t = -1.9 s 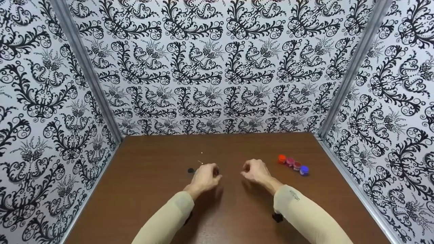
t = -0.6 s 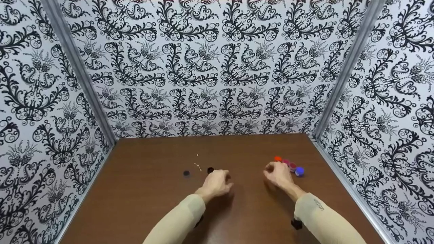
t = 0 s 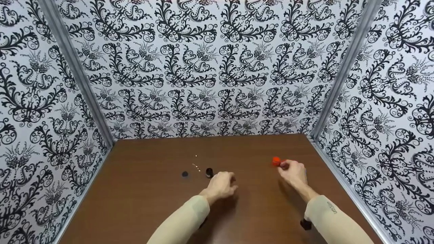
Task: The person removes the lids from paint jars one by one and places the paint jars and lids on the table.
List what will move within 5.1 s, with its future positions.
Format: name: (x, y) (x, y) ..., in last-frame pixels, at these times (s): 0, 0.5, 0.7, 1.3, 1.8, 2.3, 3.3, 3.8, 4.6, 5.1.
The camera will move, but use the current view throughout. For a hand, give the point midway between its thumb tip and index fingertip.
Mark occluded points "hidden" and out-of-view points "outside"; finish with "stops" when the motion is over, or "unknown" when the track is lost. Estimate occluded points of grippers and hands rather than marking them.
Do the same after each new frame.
blue jar lid: (298, 170) (298, 170) (298, 170) (298, 170) (299, 170) (298, 171) (298, 170) (299, 167) (288, 167) (280, 164)
small blue paint jar: (298, 174) (298, 174) (298, 174) (298, 174) (298, 174) (298, 174) (298, 173) (299, 171) (288, 170) (280, 168)
left hand: (237, 186) (239, 186) (240, 186) (247, 188) (252, 190) (255, 192) (253, 192) (253, 190) (254, 188) (254, 183)
right hand: (282, 169) (293, 172) (296, 172) (300, 175) (298, 175) (299, 175) (299, 174) (300, 171) (287, 171) (279, 170)

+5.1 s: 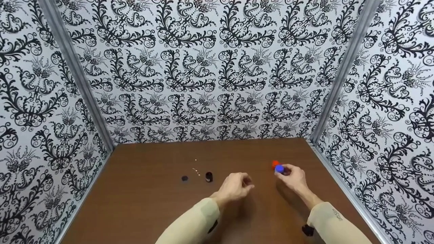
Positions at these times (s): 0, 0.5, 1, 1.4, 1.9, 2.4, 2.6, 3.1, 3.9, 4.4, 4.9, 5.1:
blue jar lid: (279, 168) (270, 169) (261, 171) (257, 171) (253, 172) (251, 172) (251, 172) (247, 170) (242, 168) stops
small blue paint jar: (279, 171) (270, 173) (261, 175) (257, 175) (254, 175) (252, 175) (251, 175) (248, 174) (245, 173) stops
left hand: (254, 187) (255, 182) (257, 175) (256, 174) (255, 175) (255, 175) (254, 175) (251, 174) (246, 172) stops
right hand: (279, 173) (270, 174) (262, 176) (257, 177) (254, 177) (252, 179) (251, 178) (247, 176) (242, 174) stops

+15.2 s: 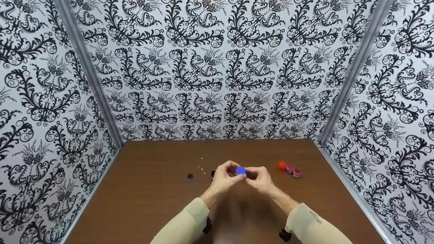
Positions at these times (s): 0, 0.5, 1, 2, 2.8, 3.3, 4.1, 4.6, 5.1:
blue jar lid: (241, 170) (241, 171) (240, 169) (239, 168) (235, 168) (226, 169) (208, 171) (200, 176) (194, 181)
small blue paint jar: (242, 174) (241, 173) (241, 173) (240, 172) (240, 173) (239, 172) (229, 175) (223, 180) (219, 181)
left hand: (244, 175) (244, 174) (243, 174) (242, 172) (238, 170) (229, 171) (211, 174) (202, 178) (197, 185)
right hand: (241, 177) (240, 176) (241, 176) (239, 175) (238, 176) (237, 176) (228, 178) (222, 184) (219, 185)

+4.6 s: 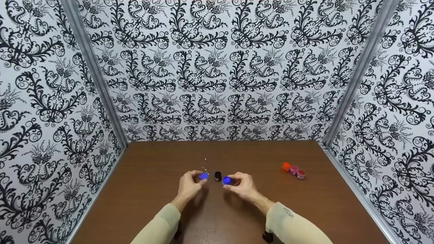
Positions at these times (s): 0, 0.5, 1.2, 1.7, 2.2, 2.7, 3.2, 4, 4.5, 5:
blue jar lid: (204, 176) (198, 182) (193, 184) stops
small blue paint jar: (227, 181) (223, 182) (220, 183) stops
left hand: (206, 179) (201, 185) (195, 187) (194, 188) (193, 189) (194, 189) (198, 182) (215, 181) (222, 182) (230, 184)
right hand: (226, 185) (222, 186) (220, 187) (218, 189) (217, 190) (218, 190) (221, 187) (235, 180) (244, 179) (254, 178)

